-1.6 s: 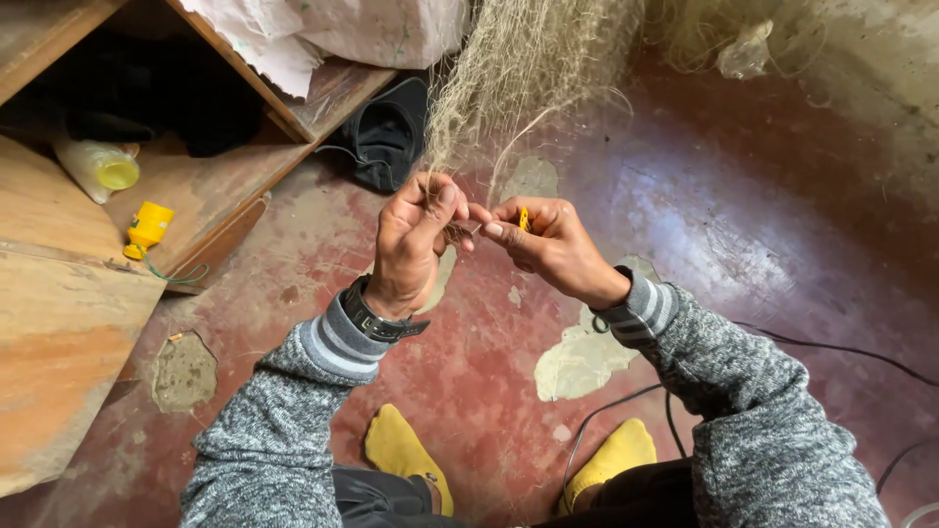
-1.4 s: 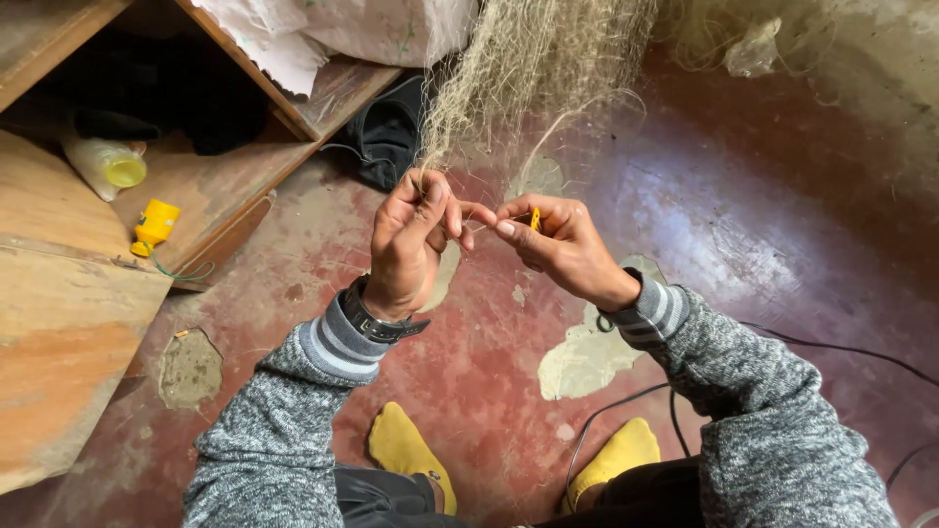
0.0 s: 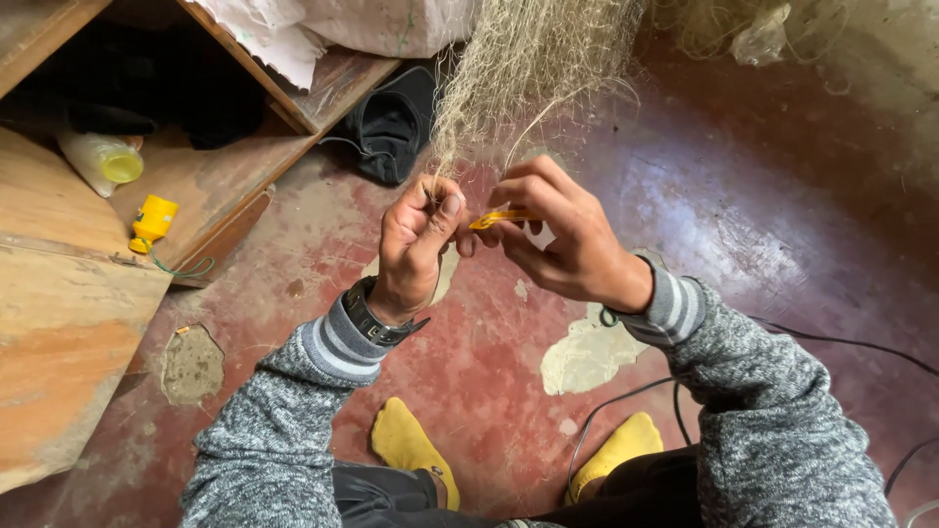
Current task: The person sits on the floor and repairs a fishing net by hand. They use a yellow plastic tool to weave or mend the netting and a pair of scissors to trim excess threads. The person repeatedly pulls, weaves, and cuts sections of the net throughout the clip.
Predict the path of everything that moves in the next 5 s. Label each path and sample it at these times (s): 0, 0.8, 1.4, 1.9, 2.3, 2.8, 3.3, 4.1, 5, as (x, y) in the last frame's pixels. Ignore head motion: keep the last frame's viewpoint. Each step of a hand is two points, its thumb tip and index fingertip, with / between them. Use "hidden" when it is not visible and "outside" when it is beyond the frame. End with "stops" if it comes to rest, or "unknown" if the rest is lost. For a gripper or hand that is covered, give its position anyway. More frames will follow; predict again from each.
yellow plastic netting needle: (502, 219) (472, 187) (507, 173) (523, 173) (506, 196) (529, 217) (571, 224) (551, 196) (524, 263)
pale fishing net: (525, 66) (572, 37) (515, 62) (515, 66) (519, 65) (517, 64) (512, 64) (527, 71) (510, 71)
left hand: (456, 198)/(464, 206) (477, 220)/(464, 143) (441, 194)/(447, 201) (449, 186)/(457, 189) (454, 187)/(464, 188) (455, 191)/(462, 203) (451, 217)/(445, 201) (479, 203)/(486, 205) (450, 187)/(459, 191)
right hand: (493, 219)/(489, 205) (499, 151)/(490, 134) (520, 159)/(503, 164) (505, 182)/(499, 173) (487, 205)/(479, 187) (532, 203)/(520, 208) (572, 256)/(556, 233) (530, 215)/(506, 217) (532, 266)/(498, 280)

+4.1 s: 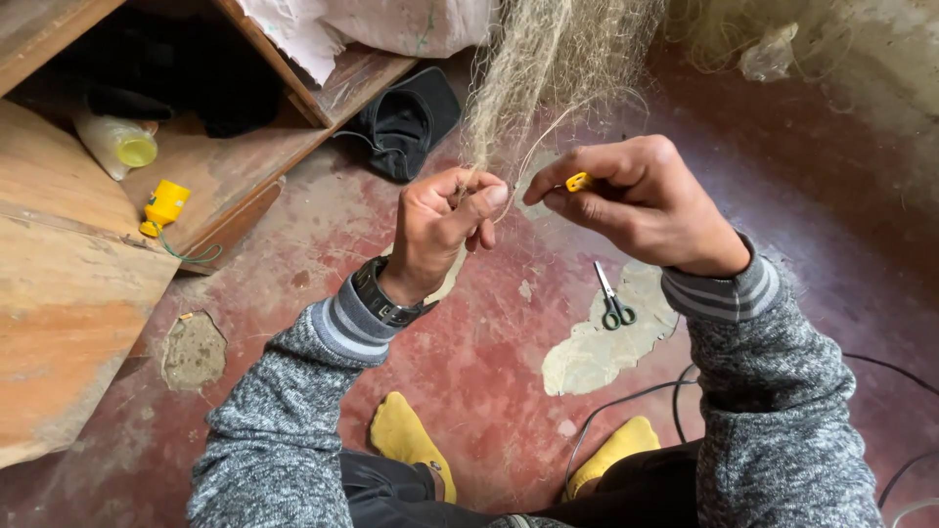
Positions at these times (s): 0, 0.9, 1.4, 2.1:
yellow plastic netting needle: (577, 183) (542, 251) (555, 243) (539, 258)
left hand: (501, 192)/(505, 196) (472, 176)/(480, 181) (487, 184)/(490, 182) (467, 173)/(473, 179)
right hand: (557, 199)/(530, 204) (550, 254)/(517, 267) (554, 251)/(532, 262) (538, 254)/(517, 272)

